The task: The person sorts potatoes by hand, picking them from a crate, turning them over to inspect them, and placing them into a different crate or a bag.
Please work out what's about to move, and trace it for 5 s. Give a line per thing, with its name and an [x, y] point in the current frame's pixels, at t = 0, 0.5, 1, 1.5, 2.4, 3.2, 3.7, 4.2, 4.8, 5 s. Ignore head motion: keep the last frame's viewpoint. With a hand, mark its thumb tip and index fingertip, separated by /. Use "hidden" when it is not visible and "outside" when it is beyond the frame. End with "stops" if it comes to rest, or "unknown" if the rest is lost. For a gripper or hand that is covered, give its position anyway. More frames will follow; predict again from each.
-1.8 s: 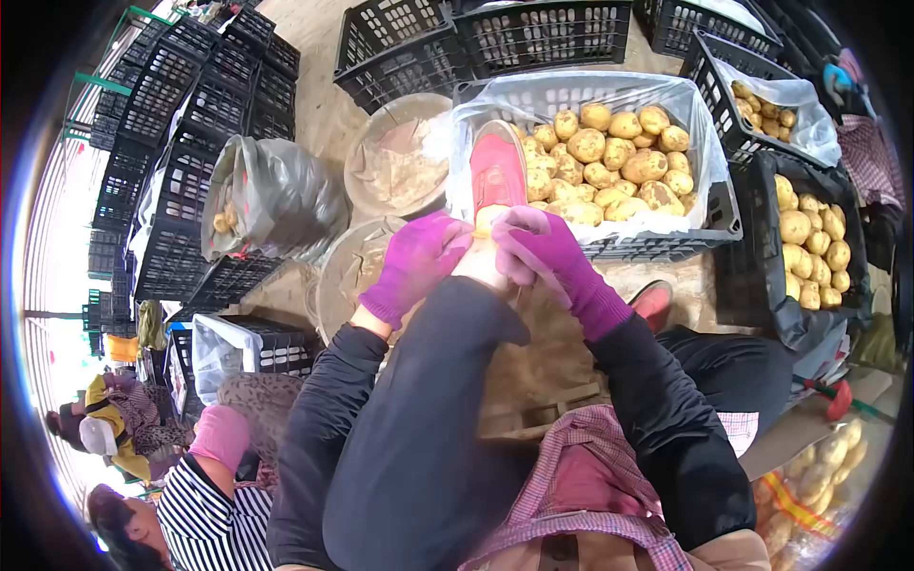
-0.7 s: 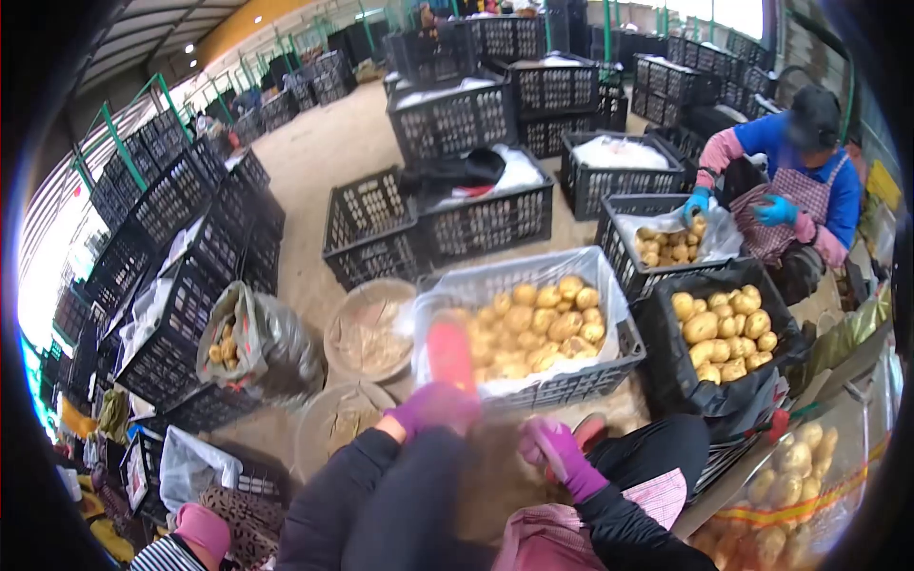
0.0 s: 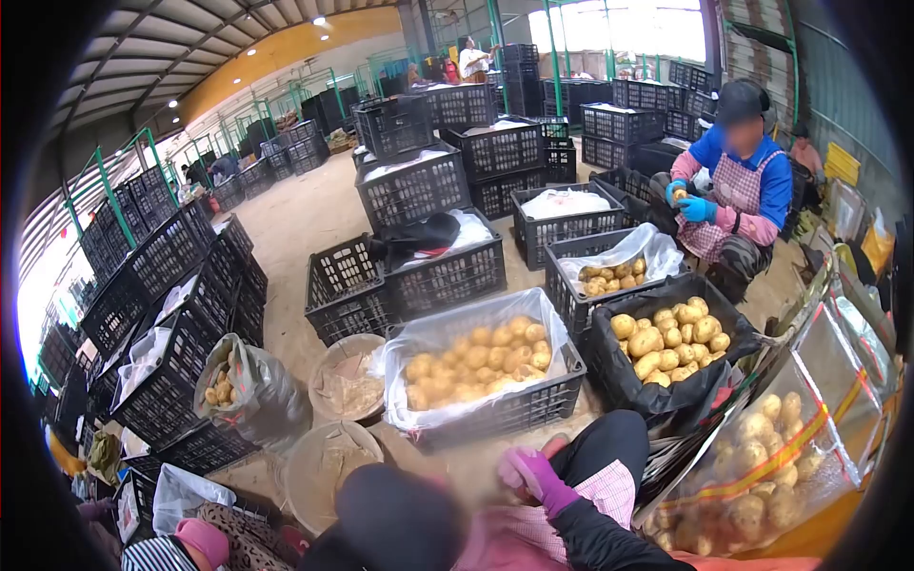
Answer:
large oval yellow potato: hidden hidden hidden hidden [429, 372] [444, 415] [487, 395] [482, 432] [477, 439] [472, 439]
left hand: [422, 452]/[422, 453] [423, 448]/[422, 450] [424, 457]/[423, 460] [422, 456]/[421, 461] [365, 465]/[360, 463] [452, 414]/[426, 395] [469, 395]/[470, 376] [492, 438]/[472, 411] [482, 449]/[462, 412] [477, 448]/[460, 413]
right hand: [527, 455]/[513, 473] [491, 466]/[485, 469] [477, 465]/[474, 467] [463, 459]/[461, 464] [413, 378]/[423, 357] [447, 425]/[456, 396] [483, 417]/[492, 375] [479, 448]/[489, 406] [471, 463]/[490, 422] [467, 462]/[480, 426]

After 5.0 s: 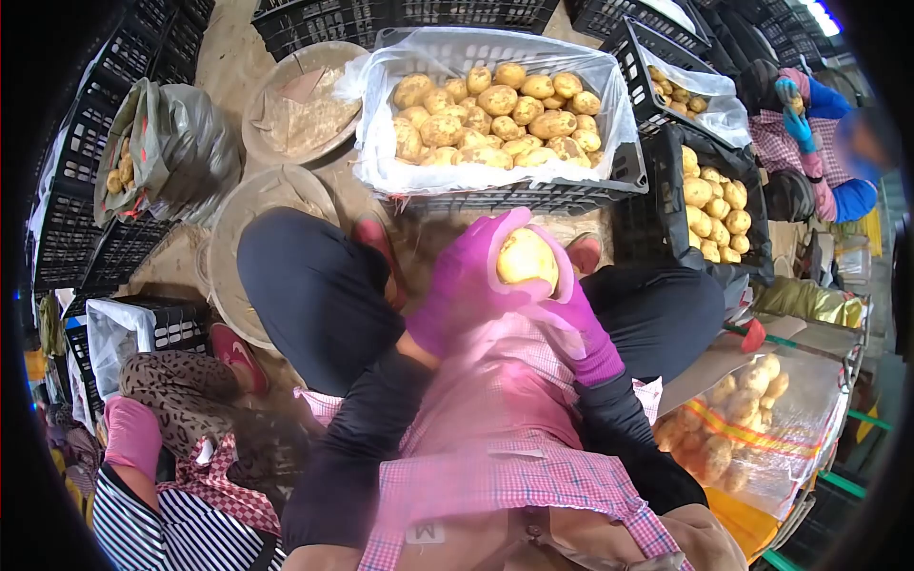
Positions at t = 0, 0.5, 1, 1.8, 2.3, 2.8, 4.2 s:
large oval yellow potato: [527, 261] [536, 270] [530, 277] [544, 264] [549, 269] [548, 269] [518, 265]
left hand: [538, 284]/[521, 212] [506, 251]/[512, 226] [521, 281]/[522, 241] [509, 257]/[506, 237] [498, 252]/[492, 231] [512, 266]/[514, 240] [505, 246]/[510, 220]
right hand: [512, 301]/[533, 233] [528, 316]/[547, 232] [526, 320]/[537, 240] [537, 305]/[553, 226] [544, 304]/[558, 231] [536, 301]/[563, 235] [512, 285]/[535, 231]

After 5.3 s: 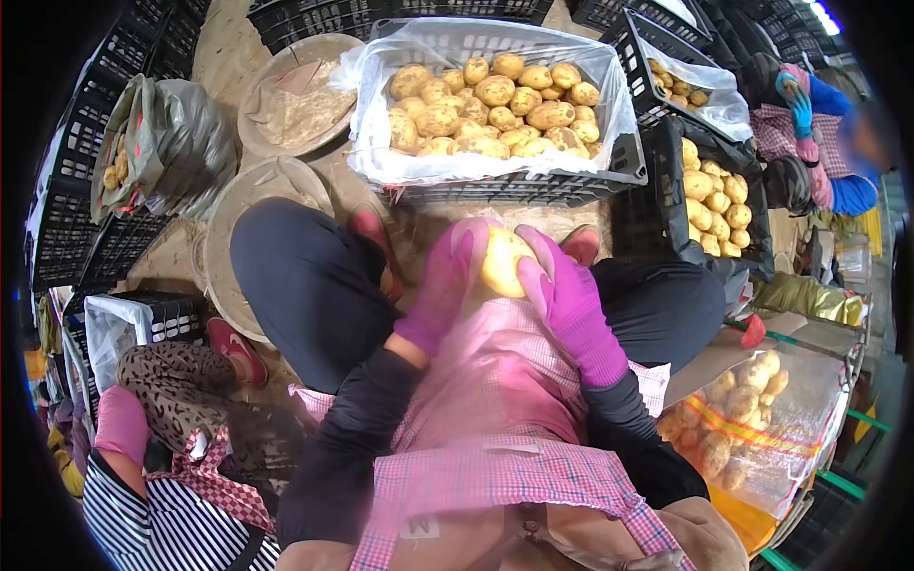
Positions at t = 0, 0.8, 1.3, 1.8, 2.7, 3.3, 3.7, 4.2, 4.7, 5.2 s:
large oval yellow potato: [506, 261] [523, 244] [513, 254] [518, 247] [513, 256] [527, 253] [609, 209] [693, 201] [709, 227] [730, 344]
left hand: [480, 237]/[492, 228] [459, 222]/[467, 205] [501, 248]/[498, 215] [527, 259]/[517, 207] [478, 222]/[489, 210] [490, 227]/[493, 212] [543, 258]/[551, 219] [543, 264]/[546, 231] [535, 267]/[540, 239] [498, 172]/[501, 149]
right hand: [532, 265]/[527, 235] [573, 232]/[521, 225] [551, 244]/[503, 238] [559, 234]/[507, 231] [554, 247]/[503, 251] [564, 232]/[515, 231] [641, 205]/[608, 188] [679, 202]/[670, 177] [719, 239]/[698, 209] [746, 359]/[740, 325]

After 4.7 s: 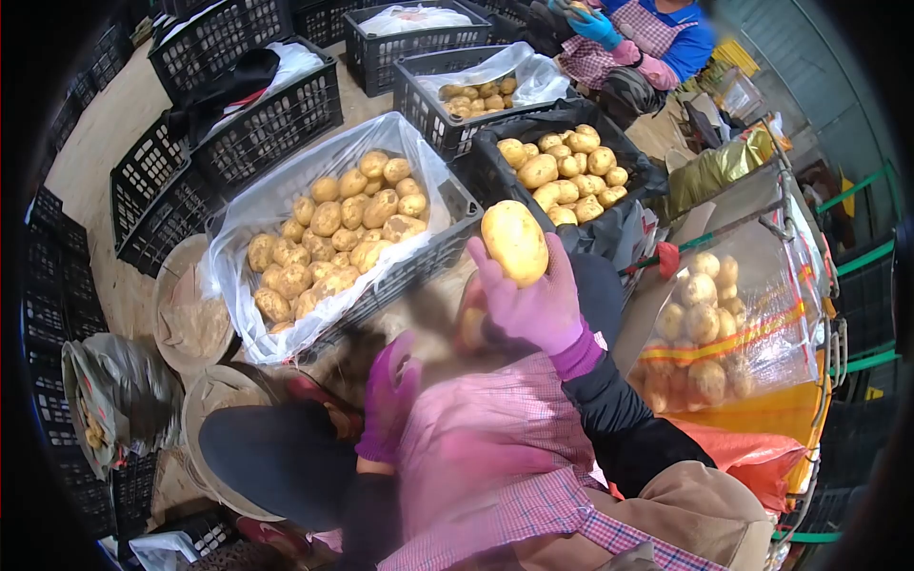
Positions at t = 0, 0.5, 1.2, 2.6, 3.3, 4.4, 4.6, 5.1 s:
large oval yellow potato: [514, 243] [601, 327] [682, 544] hidden hidden hidden hidden hidden
small pale yellow potato: hidden hidden hidden [385, 177] [367, 281] [391, 364] [386, 357] [398, 352]
left hand: [414, 365]/[406, 338] [354, 298]/[347, 277] [344, 290]/[338, 273] [361, 304]/[351, 290] [351, 300]/[333, 279] [361, 359]/[378, 355] [378, 357]/[368, 344] [384, 363]/[380, 341]
right hand: [528, 247]/[496, 235] [637, 320]/[598, 306] [694, 536]/[674, 544] [382, 188]/[380, 160] [371, 272]/[372, 271] [394, 361]/[389, 352] [387, 339]/[383, 364] [390, 370]/[386, 340]

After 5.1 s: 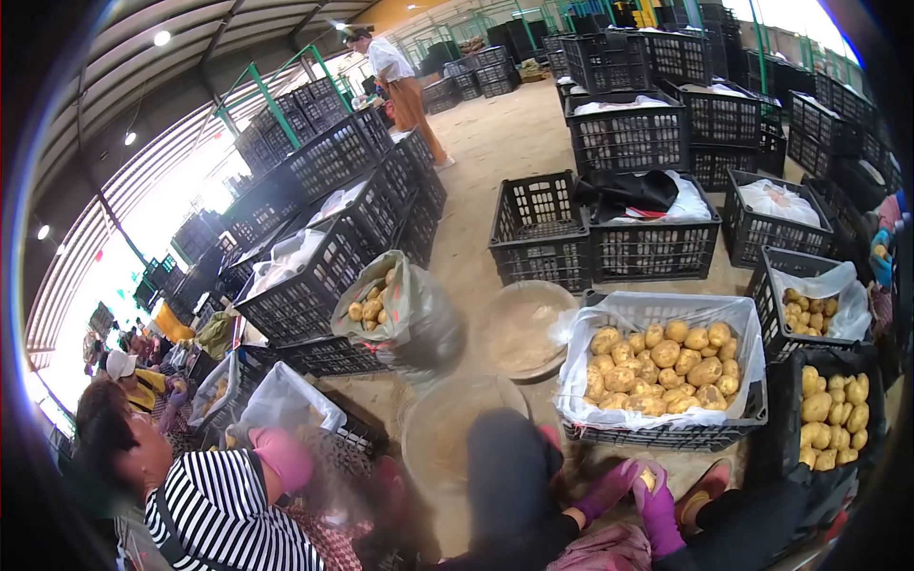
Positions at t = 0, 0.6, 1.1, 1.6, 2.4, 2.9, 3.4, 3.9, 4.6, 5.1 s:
small pale yellow potato: [647, 478] [642, 482] [644, 477] [645, 479] [653, 469] [656, 462] [642, 474] [650, 474] [642, 474] [649, 470]
left hand: [628, 479]/[641, 462] [630, 475]/[634, 466] [632, 472]/[635, 456] [635, 471]/[644, 460] [649, 476]/[653, 446] [652, 474]/[655, 439] [632, 462]/[637, 455] [638, 460]/[651, 442] [626, 457]/[644, 447] [644, 483]/[643, 456]
right hand: [637, 483]/[650, 464] [659, 469]/[633, 481] [667, 467]/[641, 476] [662, 467]/[638, 481] [657, 476]/[656, 467] [668, 467]/[668, 450] [633, 490]/[653, 455] [640, 496]/[665, 459] [650, 483]/[645, 466] [638, 485]/[660, 459]

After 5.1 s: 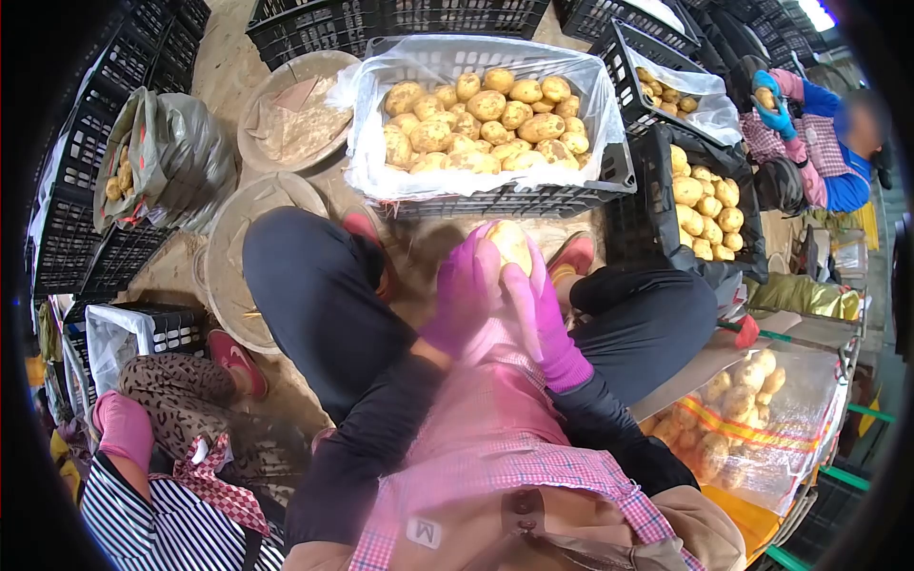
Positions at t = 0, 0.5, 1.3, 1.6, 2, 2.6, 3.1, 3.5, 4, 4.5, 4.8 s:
small pale yellow potato: [508, 250] [509, 250] [524, 246] [529, 251] [513, 248] [512, 264] [511, 265] [513, 254] hidden hidden hidden
oblong dirt-speckled potato: hidden hidden hidden hidden hidden hidden hidden hidden hidden [449, 138] [502, 184]
left hand: [505, 269]/[493, 231] [499, 261]/[492, 230] [498, 252]/[505, 215] [511, 256]/[513, 210] [513, 266]/[512, 215] [514, 274]/[514, 226] [515, 260]/[518, 229] [496, 240]/[499, 225] [487, 232]/[501, 224] [470, 217]/[482, 210] [469, 213]/[468, 193]
right hand: [501, 275]/[519, 234] [508, 269]/[514, 235] [538, 260]/[528, 230] [563, 244]/[517, 262] [536, 252]/[525, 234] [535, 261]/[522, 259] [534, 259]/[521, 255] [545, 243]/[515, 228] [674, 160]/[651, 141] [430, 138]/[442, 110] [529, 162]/[494, 168]

